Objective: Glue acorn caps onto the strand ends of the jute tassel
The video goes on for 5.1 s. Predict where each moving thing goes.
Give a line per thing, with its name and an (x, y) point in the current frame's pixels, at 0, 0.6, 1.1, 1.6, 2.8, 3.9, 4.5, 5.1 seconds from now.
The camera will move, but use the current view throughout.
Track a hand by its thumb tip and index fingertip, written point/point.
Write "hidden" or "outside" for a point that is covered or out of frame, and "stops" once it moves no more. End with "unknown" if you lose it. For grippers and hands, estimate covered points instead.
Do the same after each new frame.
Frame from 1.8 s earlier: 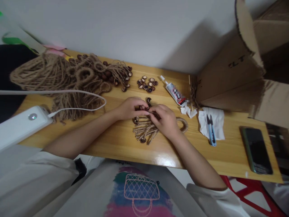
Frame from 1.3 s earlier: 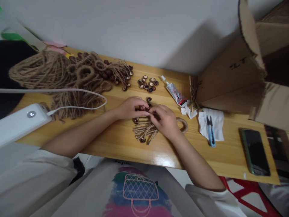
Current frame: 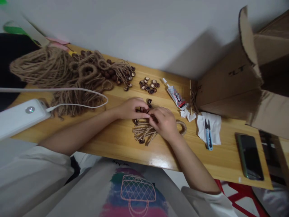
left hand: (149, 117)/(147, 115) (150, 116)/(147, 113) (151, 116)/(147, 113) (150, 116)/(148, 112) (149, 115)/(148, 112) (148, 111)/(150, 108) stops
right hand: (150, 116)/(148, 115) (150, 117)/(148, 116) (151, 117)/(148, 115) (153, 116)/(149, 115) (153, 117)/(148, 115) (152, 117)/(148, 111) (155, 114)/(150, 109) (147, 110)/(149, 100)

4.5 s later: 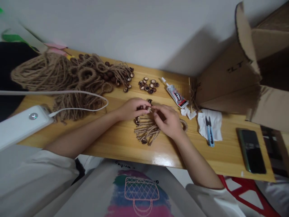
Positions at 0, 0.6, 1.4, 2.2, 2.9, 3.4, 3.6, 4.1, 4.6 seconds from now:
dark brown acorn cap: (149, 108) (148, 108) (149, 108) (149, 109) (150, 109) (151, 110) (151, 106) (151, 105) (150, 103)
left hand: (148, 112)/(151, 108) (148, 112)/(150, 109) (148, 111)/(151, 107) (147, 110)/(149, 108) (148, 110)/(149, 109) (147, 111)/(149, 110) (146, 108)/(149, 108) (143, 101)/(146, 102) (142, 97)/(142, 94)
right hand: (155, 114)/(150, 109) (148, 110)/(149, 101) (150, 110)/(150, 104) (149, 111)/(150, 106) (151, 110)/(150, 107) (153, 108)/(152, 105) (153, 107)/(154, 105) (154, 105)/(154, 104) (152, 102)/(153, 104)

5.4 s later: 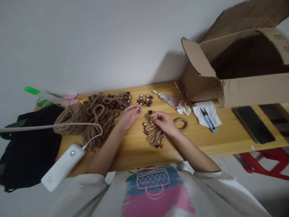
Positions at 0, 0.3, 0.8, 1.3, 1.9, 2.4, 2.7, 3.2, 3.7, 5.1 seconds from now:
left hand: (140, 109)/(140, 108) (146, 111)/(146, 112) (146, 111)/(147, 111) (149, 113)/(150, 113) (153, 116)/(157, 114) (154, 116)/(156, 116) (154, 116)/(157, 116) (155, 115)/(158, 116) (155, 116)/(157, 116) (155, 120)/(156, 117)

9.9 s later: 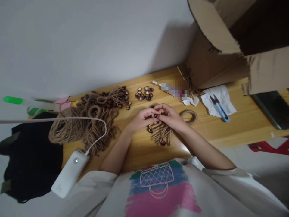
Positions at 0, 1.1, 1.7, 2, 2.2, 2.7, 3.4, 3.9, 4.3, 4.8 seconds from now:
right hand: (156, 117)/(154, 110) (156, 120)/(156, 109) (157, 117)/(155, 109) (158, 118)/(154, 109) (156, 117)/(154, 109) (156, 118)/(154, 109) (157, 117)/(154, 109) (158, 118)/(154, 109) (160, 121)/(153, 111) (163, 109)/(160, 105)

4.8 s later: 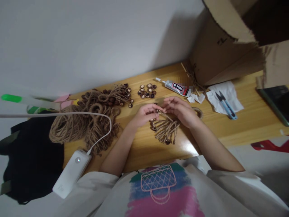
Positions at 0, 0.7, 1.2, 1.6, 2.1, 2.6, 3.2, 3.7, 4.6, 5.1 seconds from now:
jute tassel with ring: (168, 128) (168, 129) (168, 129) (169, 128) (169, 128) (168, 129) (169, 131) (173, 128) (162, 136) (165, 134)
dark brown acorn cap: (158, 112) (158, 111) (159, 112) (159, 110) (149, 102) (162, 116) (161, 116) (167, 121) hidden hidden
B-7000 glue tube: (176, 87) (176, 87) (176, 87) (176, 87) (176, 87) (176, 87) (176, 87) (176, 87) (171, 88) (169, 85)
left hand: (161, 116)/(162, 110) (161, 115)/(162, 110) (162, 116)/(162, 111) (162, 114)/(162, 108) (151, 102)/(153, 100) (164, 119)/(168, 116) (162, 120)/(167, 118) (167, 125)/(172, 124) (162, 127)/(169, 123) (163, 125)/(169, 122)
right hand: (168, 106)/(165, 102) (166, 117)/(163, 105) (168, 115)/(165, 104) (169, 114)/(167, 103) (170, 113)/(168, 102) (170, 111)/(169, 99) (176, 104)/(173, 97) (183, 94)/(181, 93) (174, 90)/(175, 92) (158, 84)/(159, 83)

